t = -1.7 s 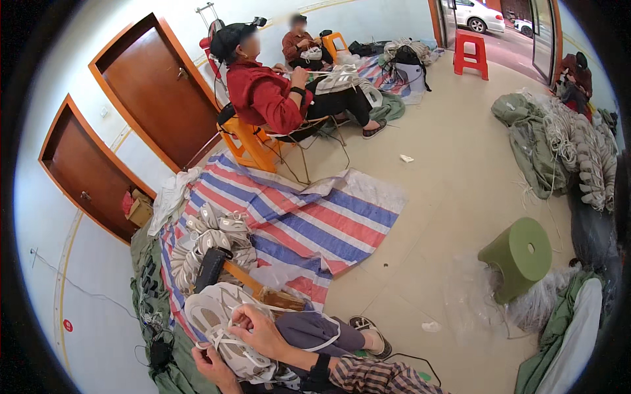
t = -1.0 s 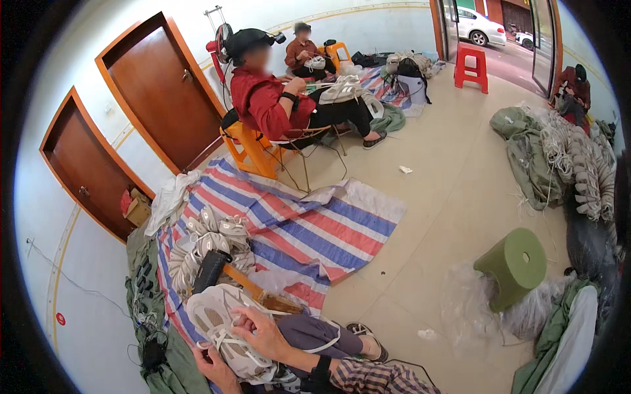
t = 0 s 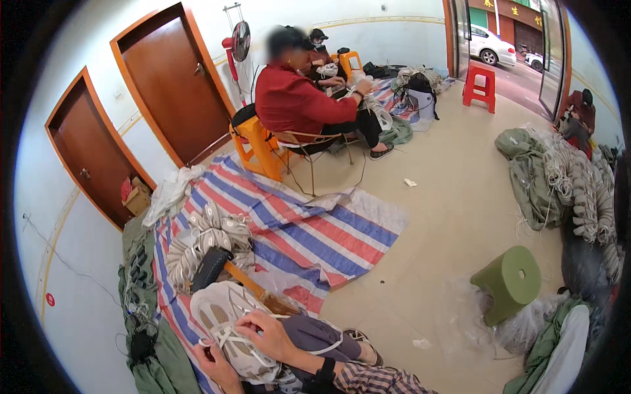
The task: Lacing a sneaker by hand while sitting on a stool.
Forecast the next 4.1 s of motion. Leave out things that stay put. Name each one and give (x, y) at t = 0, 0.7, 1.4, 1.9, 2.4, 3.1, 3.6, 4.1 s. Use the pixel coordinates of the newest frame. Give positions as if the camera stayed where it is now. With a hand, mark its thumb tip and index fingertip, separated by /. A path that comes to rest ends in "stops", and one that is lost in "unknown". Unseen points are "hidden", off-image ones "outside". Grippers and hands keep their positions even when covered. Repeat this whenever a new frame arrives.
left hand: (211, 343)/(212, 346) (205, 344)/(208, 347) (207, 345)/(209, 348) (209, 343)/(211, 346) (211, 342)/(212, 343) (211, 337)/(213, 344) (213, 337)/(213, 342) (215, 338)/(199, 336)
right hand: (239, 329)/(241, 323) (236, 329)/(237, 325) (236, 331)/(237, 325) (245, 349)/(237, 325) (244, 342)/(236, 320) (253, 341)/(239, 320) stops

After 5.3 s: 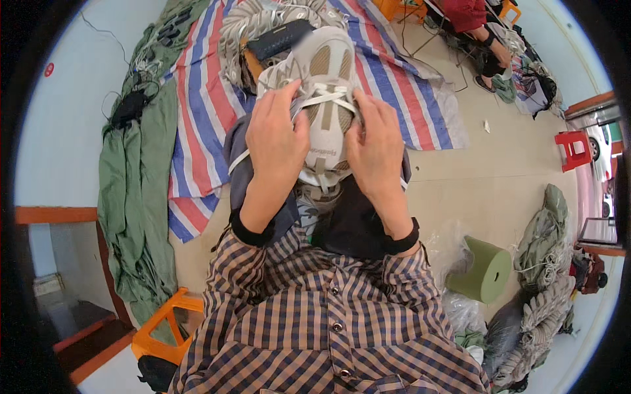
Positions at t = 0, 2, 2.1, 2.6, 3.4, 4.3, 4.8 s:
white and beige sneaker: (326, 100) (325, 85) (325, 85) (327, 92) (319, 92) (326, 84) (321, 90)
flat white shoelace: (325, 98) (326, 92) (324, 94) (327, 98) (311, 104) (325, 106) (316, 105)
left hand: (295, 115)/(298, 85) (322, 122)/(335, 111) (321, 125)/(334, 112) (330, 129)/(338, 110) (307, 133)/(304, 133) (330, 125)/(318, 115) (314, 120)/(300, 119)
right hand: (357, 121)/(361, 91) (343, 117)/(354, 94) (342, 123)/(349, 97) (354, 125)/(358, 106) (332, 141)/(341, 105) (338, 135)/(345, 107) (322, 137)/(332, 101)

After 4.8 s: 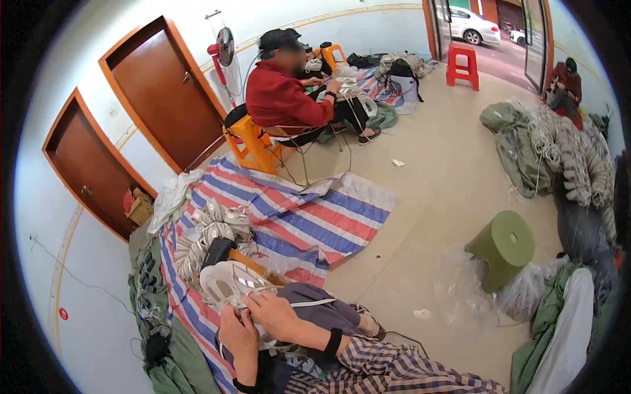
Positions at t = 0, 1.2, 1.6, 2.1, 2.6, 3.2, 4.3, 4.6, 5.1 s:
white and beige sneaker: (235, 294) (233, 301) (232, 300) (234, 298) (234, 298) (229, 304) (236, 302) (235, 303) (256, 293)
flat white shoelace: (240, 303) (238, 312) (239, 311) (243, 310) (241, 306) (235, 309) (232, 310) (235, 308) (259, 293)
left hand: (246, 311)/(237, 316) (245, 335)/(247, 340) (243, 330)/(241, 327) (250, 331)/(235, 320) (246, 336)/(242, 324) (257, 352)/(259, 339) (274, 389)/(286, 393) outside outside
right hand: (259, 316)/(245, 295) (253, 329)/(246, 322) (254, 325)/(249, 318) (254, 331)/(248, 322) (257, 333)/(255, 327) (250, 359)/(245, 354) (257, 300)/(245, 292) (274, 283)/(265, 279) (266, 273)/(261, 268)

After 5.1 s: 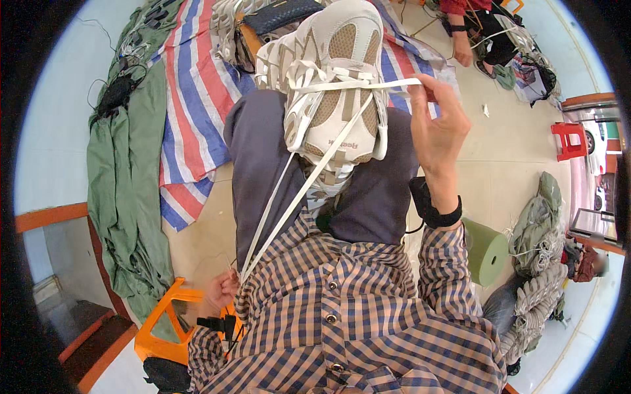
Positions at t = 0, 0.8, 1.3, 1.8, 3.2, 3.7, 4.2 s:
white and beige sneaker: (341, 85) (341, 87) (337, 84) (337, 87) (340, 74) (332, 77) (322, 68)
flat white shoelace: (345, 88) (316, 106) (306, 98) (340, 93) (328, 74) (322, 80) (309, 66)
left hand: (229, 271)/(229, 276) (236, 210)/(243, 216) (224, 223)/(232, 231) (216, 212)/(227, 218) (318, 70)/(308, 82) (298, 73)/(292, 81) (298, 61)/(289, 73)
right hand: (416, 88)/(418, 79) (364, 115)/(372, 106) (356, 122)/(369, 103) (367, 116)/(379, 102) (325, 143)/(338, 92) (297, 123)/(302, 89) (281, 109)/(283, 78)

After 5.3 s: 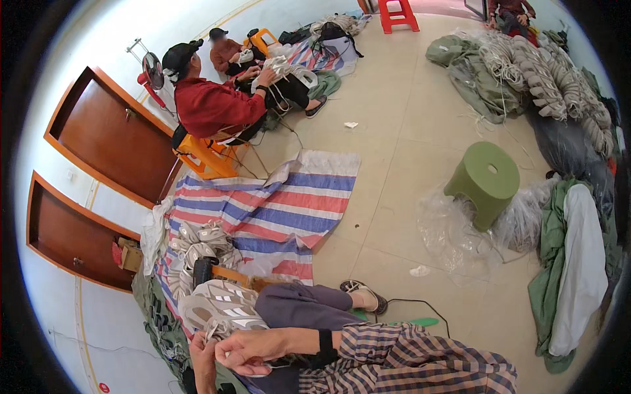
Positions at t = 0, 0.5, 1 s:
right hand: (226, 362)/(230, 364) (243, 360)/(248, 360) (243, 346)/(238, 341)

